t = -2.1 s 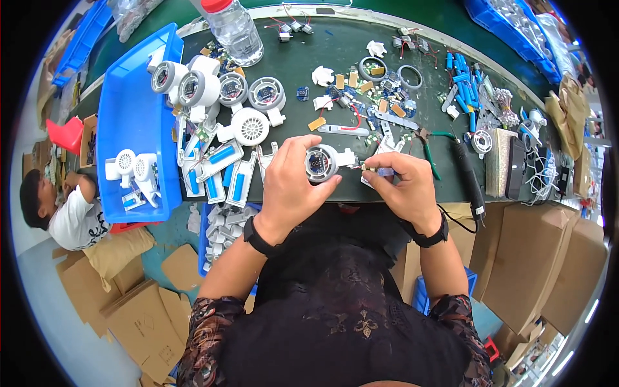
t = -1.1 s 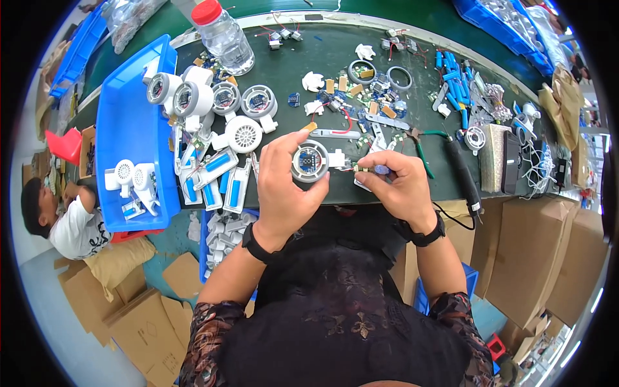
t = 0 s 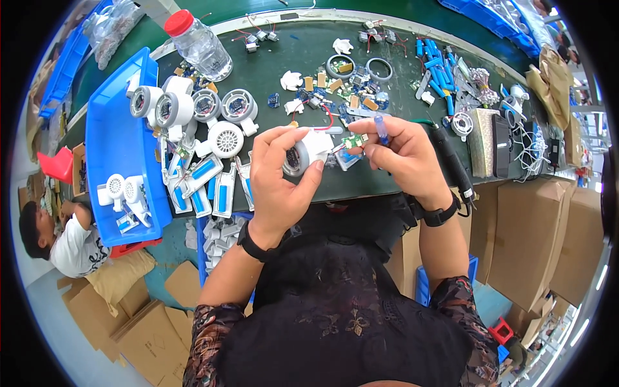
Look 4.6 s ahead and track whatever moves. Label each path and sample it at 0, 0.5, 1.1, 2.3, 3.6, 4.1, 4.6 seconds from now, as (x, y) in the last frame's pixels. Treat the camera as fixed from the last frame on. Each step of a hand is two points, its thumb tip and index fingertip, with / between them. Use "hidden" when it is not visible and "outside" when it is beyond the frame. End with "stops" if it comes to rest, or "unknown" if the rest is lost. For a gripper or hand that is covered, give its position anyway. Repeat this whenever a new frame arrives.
white round fan head with grey rim: (307, 152) (305, 163) (293, 160) (260, 165) (300, 188) stops
small blue-handled screwdriver: (382, 133) (379, 142) (344, 148) (399, 203) (402, 69) (373, 88) (393, 90)
small green and tan circuit board: (354, 141) (354, 154) (324, 158) (360, 166) hidden hidden hidden
blue battery with wire and white plug: hidden hidden hidden (358, 154) (391, 162) stops
left hand: (315, 163)/(305, 131) (311, 171)/(302, 136) (300, 175)/(308, 152) (260, 162)/(260, 156) (280, 171)/(291, 162) (280, 172)/(290, 165) (285, 174)/(294, 172)
right hand: (370, 149)/(349, 128) (354, 163)/(347, 143) (324, 167)/(317, 154) (373, 169)/(380, 163) (394, 76)/(394, 76) (370, 102)/(375, 95) (378, 102)/(384, 97)

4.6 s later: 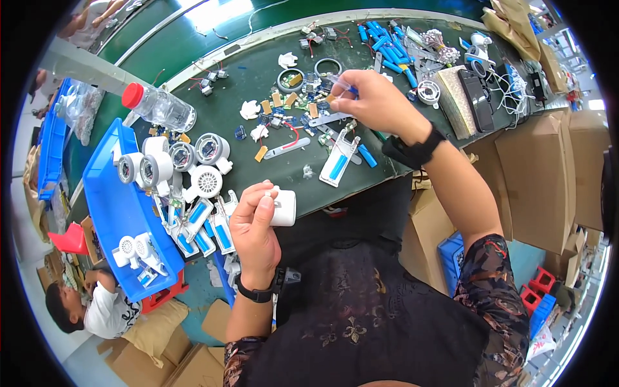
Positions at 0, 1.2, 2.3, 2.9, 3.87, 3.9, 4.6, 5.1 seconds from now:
white round fan head with grey rim: (280, 208) (292, 195) (305, 213) (301, 218) (320, 237) (318, 241) (315, 268) (319, 234)
small blue-handled screwdriver: (345, 86) (356, 192) (363, 218) (357, 226) (362, 251) (359, 255) (356, 277) (363, 237)
small green and tan circuit board: (331, 99) (323, 178) (333, 190) (329, 197) (326, 219) (321, 222) (328, 213) (333, 207)
left hand: (266, 198)/(274, 194) (310, 188)/(311, 181) (320, 202)/(323, 197) (324, 208)/(323, 207) (320, 226)/(314, 228) (316, 230)/(306, 232) (304, 252)/(307, 241) (319, 214)/(330, 211)
right hand: (335, 102)/(340, 95) (346, 182)/(338, 177) (353, 193)/(347, 193) (353, 195)/(348, 198) (354, 221)/(344, 220) (350, 227)/(341, 223) (339, 259)/(338, 245) (348, 203)/(345, 209)

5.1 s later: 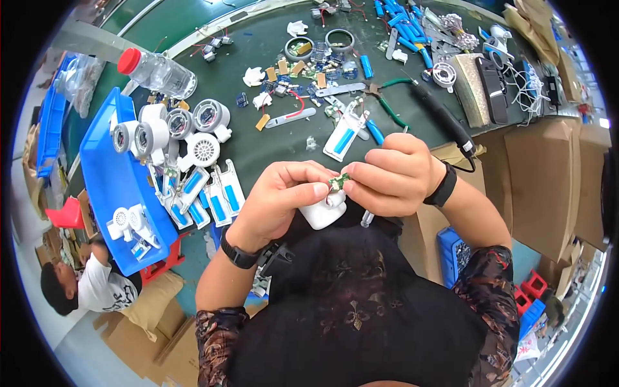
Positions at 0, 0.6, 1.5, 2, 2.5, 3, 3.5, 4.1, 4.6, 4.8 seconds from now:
white round fan head with grey rim: (322, 210) (291, 172) (315, 146) (295, 149) (295, 149) (295, 149) (295, 149) hidden hidden hidden
small blue-handled screwdriver: (368, 217) (386, 170) (371, 102) (388, 142) (396, 183) (412, 197) (398, 207) (413, 201) (409, 189) (408, 190)
small green and tan circuit board: hidden hidden (362, 104) (378, 130) (385, 158) (392, 171) (373, 176) (361, 152) (379, 120) (384, 112)
small green and tan circuit board: (339, 182) (303, 156) (332, 137) hidden hidden hidden hidden hidden hidden hidden
blue battery with wire and white plug: (374, 133) (374, 133) (391, 146) (400, 154) hidden hidden hidden (387, 188) (386, 184) (398, 169)
left hand: (323, 188)/(335, 185) (301, 167)/(298, 163) (329, 144)/(317, 132) (372, 140)/(371, 112) (377, 154)/(380, 140) (386, 166)/(388, 156) (368, 164)/(371, 159) (356, 138)/(356, 132) (381, 109)/(376, 100) (354, 95)/(351, 80)
right hand: (355, 179)/(351, 185) (377, 164)/(382, 156) (364, 106)/(371, 106) (390, 142)/(390, 134) (388, 168)/(396, 162) (396, 178)/(402, 171) (381, 181)/(386, 175) (396, 178)/(401, 177) (392, 180)/(397, 176) (392, 182)/(395, 179)

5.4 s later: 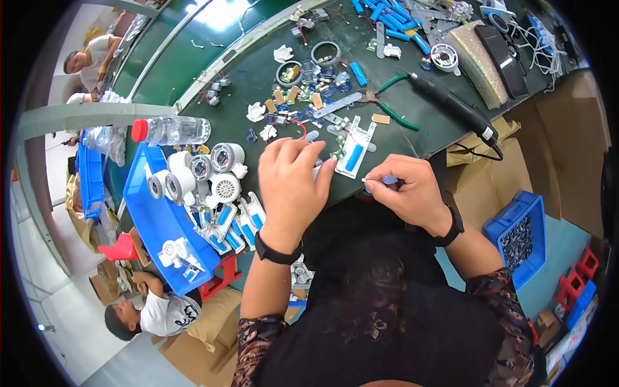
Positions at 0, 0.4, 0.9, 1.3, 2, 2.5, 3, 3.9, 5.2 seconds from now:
white round fan head with grey rim: (317, 171) (312, 177) (307, 184) (310, 197) (314, 204) (317, 201) (319, 203) (323, 203) (318, 168)
small blue-handled screwdriver: (389, 181) (405, 192) (384, 180) (345, 183) (334, 193) (339, 188) (335, 192) hidden hidden
small green and tan circuit board: (336, 155) (323, 151) (310, 147) (304, 163) (307, 173) (312, 172) (312, 175) hidden hidden
blue battery with wire and white plug: (368, 192) (382, 201) hidden hidden hidden hidden hidden hidden hidden
left hand: (327, 163)/(318, 147) (347, 169)/(344, 163) (312, 155)/(303, 143) (300, 168)/(299, 160) (303, 177)/(304, 156) (312, 182)/(309, 158) (313, 185)/(310, 161) (323, 183)/(321, 163) (320, 176)/(305, 155)
right hand: (372, 187)/(372, 184) (384, 195)/(385, 193) (365, 185)/(367, 181) (333, 183)/(332, 175) (324, 184)/(323, 178) (328, 181)/(328, 174) (327, 186)/(327, 178) (340, 188)/(338, 181) (340, 169)/(336, 167)

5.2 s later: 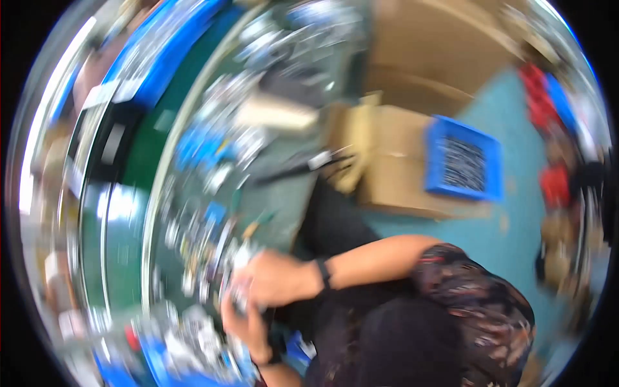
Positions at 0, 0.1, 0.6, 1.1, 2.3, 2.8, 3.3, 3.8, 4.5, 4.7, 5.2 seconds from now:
white round fan head with grey rim: (239, 295) (255, 292) (249, 302) (239, 310) (242, 313) (240, 316) (242, 318) (242, 317) (252, 311) (257, 311) (251, 302)
small blue-handled screwdriver: hidden (259, 268) (258, 265) (261, 269) (270, 274) (271, 274) (274, 278) (278, 283) (264, 245) (260, 208) (245, 206)
small green and tan circuit board: hidden hidden (254, 281) (261, 291) (278, 298) (278, 298) (279, 302) (280, 304) (277, 300) (284, 297) hidden
left hand: (250, 295)/(232, 290) (271, 292)/(240, 282) (258, 300)/(229, 296) (251, 305)/(229, 310) (260, 307)/(216, 314) (257, 308)/(215, 319) (261, 311)/(219, 318) (261, 313)/(219, 316) (269, 307)/(229, 311) (275, 307)/(237, 310) (267, 301)/(234, 301)
right hand: (245, 287)/(246, 286) (253, 276)/(251, 273) (260, 283)/(250, 274) (262, 290)/(258, 283) (279, 295)/(280, 292) (279, 296)/(280, 292) (280, 299)/(281, 295) (283, 302)/(282, 301) (265, 257)/(264, 266) (256, 218)/(253, 204) (294, 170)/(278, 148)

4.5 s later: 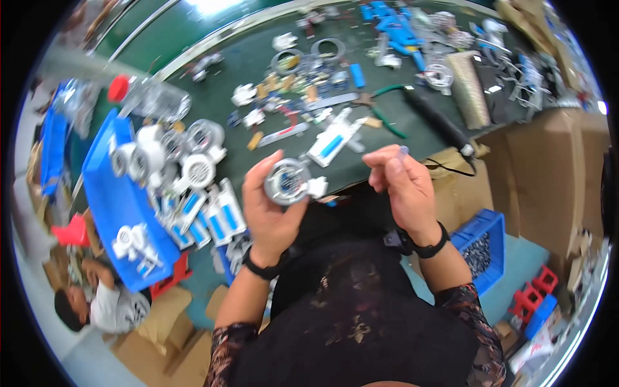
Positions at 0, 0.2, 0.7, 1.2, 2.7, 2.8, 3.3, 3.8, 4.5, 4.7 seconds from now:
white round fan head with grey rim: (289, 182) (289, 186) (290, 172) hidden hidden hidden hidden hidden (301, 160) (288, 169)
small blue-handled screwdriver: (402, 153) (409, 124) (401, 107) (401, 107) (401, 107) (401, 107) (401, 107) (401, 107) hidden hidden
black corded electric screwdriver: (439, 121) (439, 121) (439, 118) (467, 128) (401, 222) (427, 233) (482, 203) (386, 124) (425, 154) (325, 145)
left hand: (305, 195)/(270, 160) (306, 200)/(274, 166) (302, 187)/(277, 154) (292, 179)/(246, 135) (295, 205)/(293, 171) (273, 191)/(264, 166) (292, 169)/(242, 135) (292, 169)/(256, 134) (314, 173)/(289, 140) (305, 180)/(275, 152)
right hand: (392, 161)/(365, 163) (399, 126)/(403, 114) (440, 133)/(455, 111) (453, 141)/(473, 136) (417, 200)/(381, 174) (454, 202)/(416, 177) (555, 171)/(459, 95) (451, 128)/(306, 78) (483, 225)/(378, 39) (269, 148)/(296, 49)

